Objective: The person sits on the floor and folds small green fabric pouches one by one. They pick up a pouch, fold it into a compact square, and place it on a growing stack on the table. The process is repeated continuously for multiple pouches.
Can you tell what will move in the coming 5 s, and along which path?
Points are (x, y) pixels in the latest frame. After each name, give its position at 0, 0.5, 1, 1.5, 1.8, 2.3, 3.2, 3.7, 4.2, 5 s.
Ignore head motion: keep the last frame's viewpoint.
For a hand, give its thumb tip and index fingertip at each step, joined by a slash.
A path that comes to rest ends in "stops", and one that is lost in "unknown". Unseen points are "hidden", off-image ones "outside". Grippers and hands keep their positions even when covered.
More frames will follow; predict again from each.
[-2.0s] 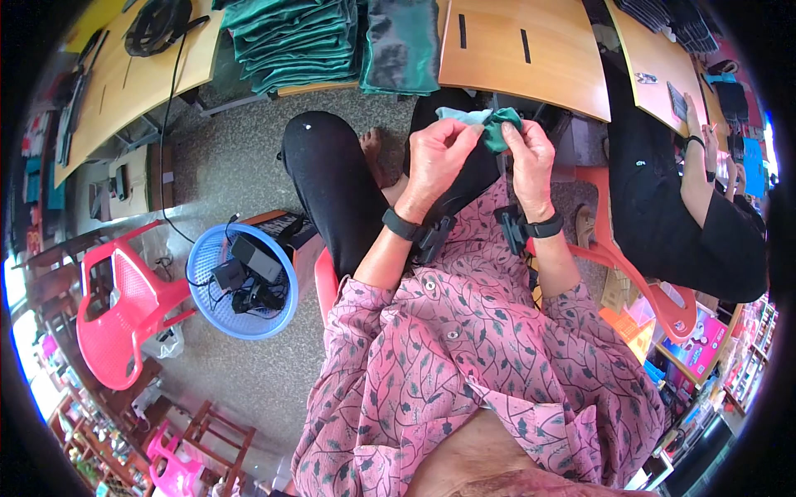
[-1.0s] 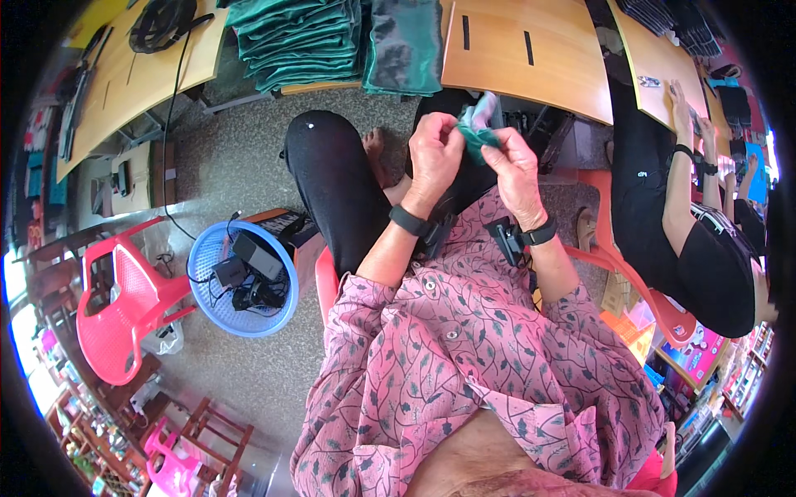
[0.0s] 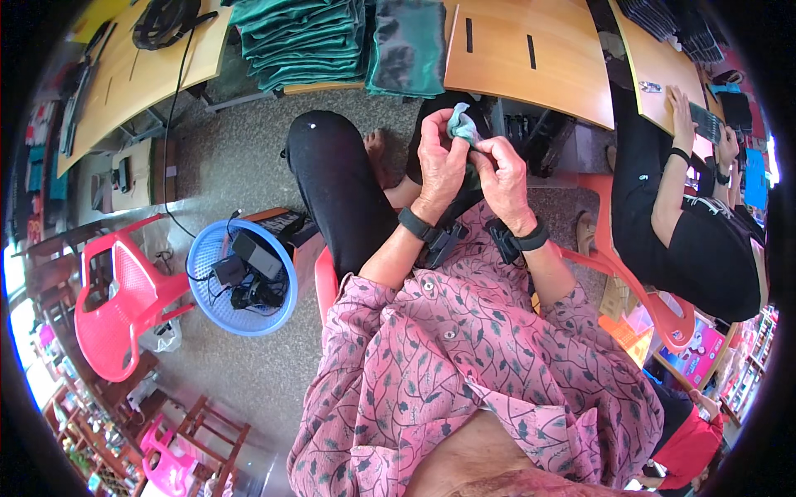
green satin pouch: (464, 132) (460, 139) (486, 150) (492, 153) (488, 144) (500, 159) (484, 154) (481, 152) (478, 150) (488, 167)
left hand: (462, 135)/(451, 114) (454, 135)/(450, 126) (477, 144)/(481, 142) (485, 146)/(491, 150) (474, 128)/(484, 134) (489, 148)/(499, 152) (473, 133)/(471, 136) (462, 129)/(471, 126) (460, 126)/(467, 123) (481, 142)/(482, 127)
right hand: (476, 156)/(479, 148) (475, 154)/(477, 151) (499, 134)/(499, 136) (497, 132)/(493, 133) (497, 135)/(496, 131) (511, 128)/(504, 135) (497, 134)/(495, 137) (490, 133)/(488, 134) (496, 146)/(495, 121) (517, 123)/(510, 131)

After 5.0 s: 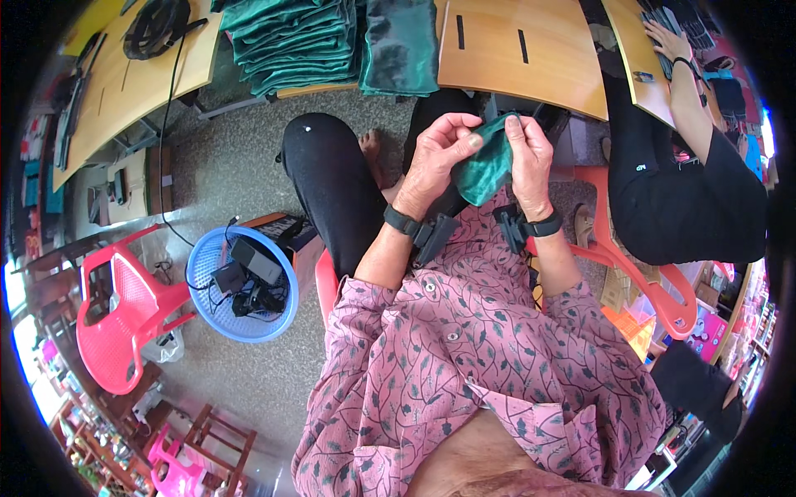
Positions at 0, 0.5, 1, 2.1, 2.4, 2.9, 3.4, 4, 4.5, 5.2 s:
green satin pouch: (485, 164) (496, 145) (497, 144) (480, 114) (484, 118) (486, 116) (465, 141) stops
left hand: (477, 139)/(477, 124) (457, 129)/(459, 128) (454, 124)/(447, 124) (482, 143)/(474, 144) (479, 136)/(481, 141) (482, 145)/(477, 138) (348, 468)/(408, 477) (322, 481)/(334, 455) (345, 456)/(358, 439) (361, 452)/(372, 435)
right hand: (513, 119)/(506, 127) (543, 116)/(535, 116) (527, 123)/(525, 112) (499, 129)/(512, 100) (499, 131)/(506, 106) (498, 131)/(506, 110) (485, 140)/(489, 119) (482, 142)/(487, 121) (483, 139)/(488, 119) (485, 137)/(491, 117)

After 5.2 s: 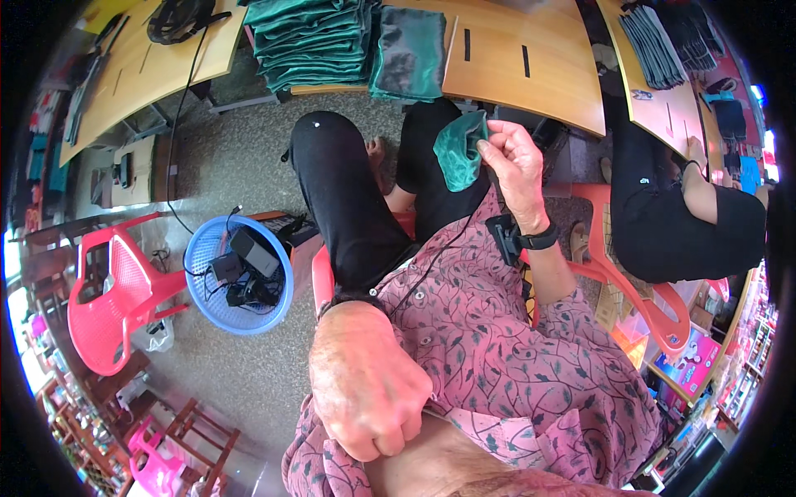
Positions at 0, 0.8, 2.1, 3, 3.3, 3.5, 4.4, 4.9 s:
green satin pouch: (460, 149) (455, 137) (450, 150) (435, 149) (439, 147) (449, 139) (425, 158) (442, 171)
left hand: (350, 453)/(361, 435) (456, 258)/(474, 246) (460, 162)/(465, 162) (443, 161)/(449, 151) (442, 157)/(448, 154) (439, 154)/(444, 157) (376, 150)/(386, 162) (408, 141)/(398, 128)
right hand: (475, 146)/(481, 126) (477, 141)/(483, 120) (468, 145)/(476, 114) (451, 147)/(441, 142) (449, 138)/(448, 131) (463, 132)/(464, 129) (447, 170)/(458, 167) (442, 189)/(449, 181)

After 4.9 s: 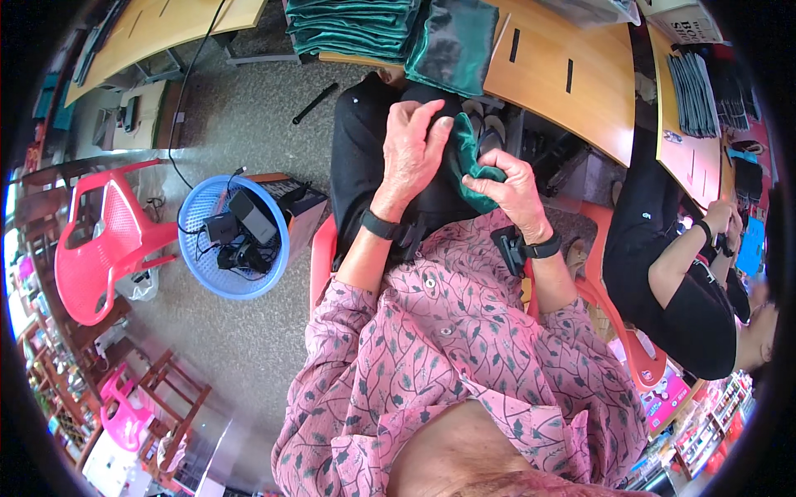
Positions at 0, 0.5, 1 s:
green satin pouch: (473, 164) (440, 148) (440, 146)
left hand: (447, 125)/(440, 109) (390, 111)/(389, 116) (388, 112)/(385, 120)
right hand: (468, 182)/(477, 176) (485, 160)/(487, 158) (490, 151)/(486, 139)

